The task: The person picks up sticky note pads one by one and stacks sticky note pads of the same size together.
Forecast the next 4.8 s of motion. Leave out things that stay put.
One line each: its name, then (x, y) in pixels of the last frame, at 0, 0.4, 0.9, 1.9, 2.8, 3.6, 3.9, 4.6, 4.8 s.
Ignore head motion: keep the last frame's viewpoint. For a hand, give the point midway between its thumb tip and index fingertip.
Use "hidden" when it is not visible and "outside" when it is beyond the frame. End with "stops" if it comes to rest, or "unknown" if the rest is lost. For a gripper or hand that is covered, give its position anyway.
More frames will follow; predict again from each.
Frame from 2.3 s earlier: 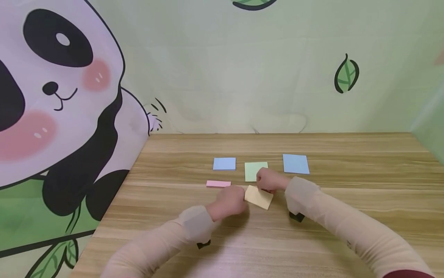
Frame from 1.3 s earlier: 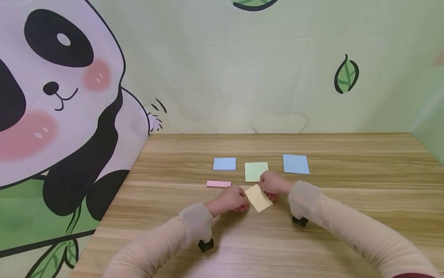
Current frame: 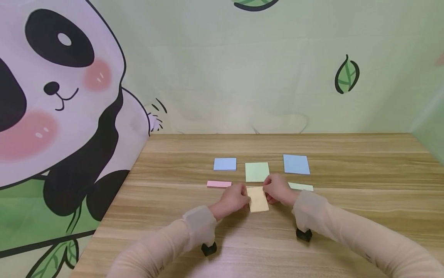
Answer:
left hand: (243, 193) (243, 194) (244, 193) (244, 193) (237, 183) (226, 171) (221, 166) (215, 164) (215, 166)
right hand: (258, 184) (260, 183) (260, 184) (262, 183) (261, 172) (251, 169) stops

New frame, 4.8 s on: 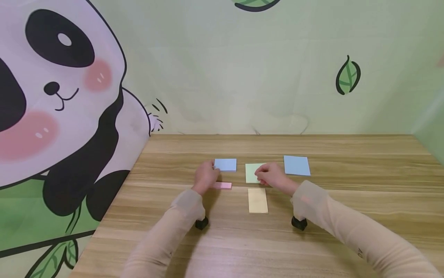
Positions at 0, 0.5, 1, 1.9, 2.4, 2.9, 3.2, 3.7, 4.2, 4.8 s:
left hand: (215, 166) (217, 168) (218, 169) (218, 169) (219, 169) (216, 169) (216, 173) (221, 175) stops
right hand: (251, 172) (250, 173) (250, 174) (249, 175) (246, 174) (237, 161) (232, 161) (231, 169) (233, 169) (237, 169)

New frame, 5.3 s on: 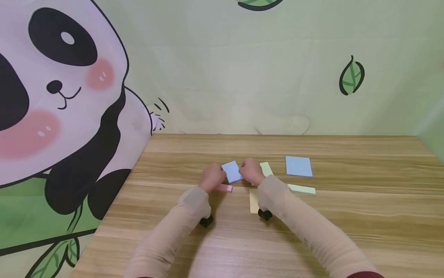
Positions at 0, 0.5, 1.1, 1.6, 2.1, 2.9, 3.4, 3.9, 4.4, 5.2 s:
left hand: (220, 174) (221, 173) (223, 170) (223, 171) (223, 170) (228, 167) (231, 165) (232, 166) stops
right hand: (240, 168) (235, 166) (238, 162) (238, 161) (237, 161) (254, 174) (262, 185) stops

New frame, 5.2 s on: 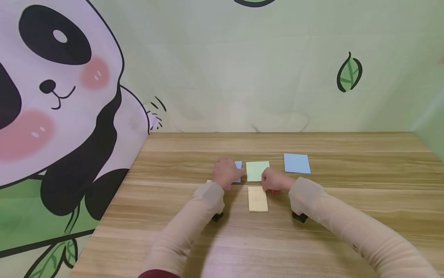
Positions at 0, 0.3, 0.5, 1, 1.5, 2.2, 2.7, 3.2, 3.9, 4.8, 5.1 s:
small blue rectangular sticky note pad: (236, 171) (239, 173) (242, 176) (248, 184) (252, 190) (255, 196) (256, 197) (253, 197) (256, 198) stops
left hand: (233, 166) (236, 170) (238, 171) (243, 179) (246, 185) (251, 189) (250, 189) (238, 187) (241, 191) (243, 194) (244, 198)

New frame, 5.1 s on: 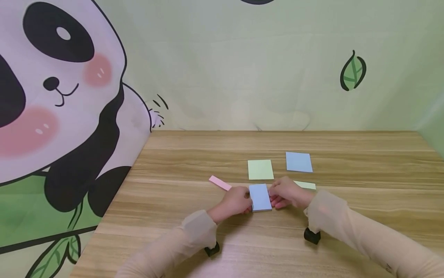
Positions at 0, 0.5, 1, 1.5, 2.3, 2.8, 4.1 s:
left hand: (246, 196) (247, 201) (247, 194) (255, 201) (251, 200) (245, 200) (243, 190)
right hand: (262, 190) (264, 194) (263, 185) (252, 178) (249, 179) (244, 180) (261, 180)

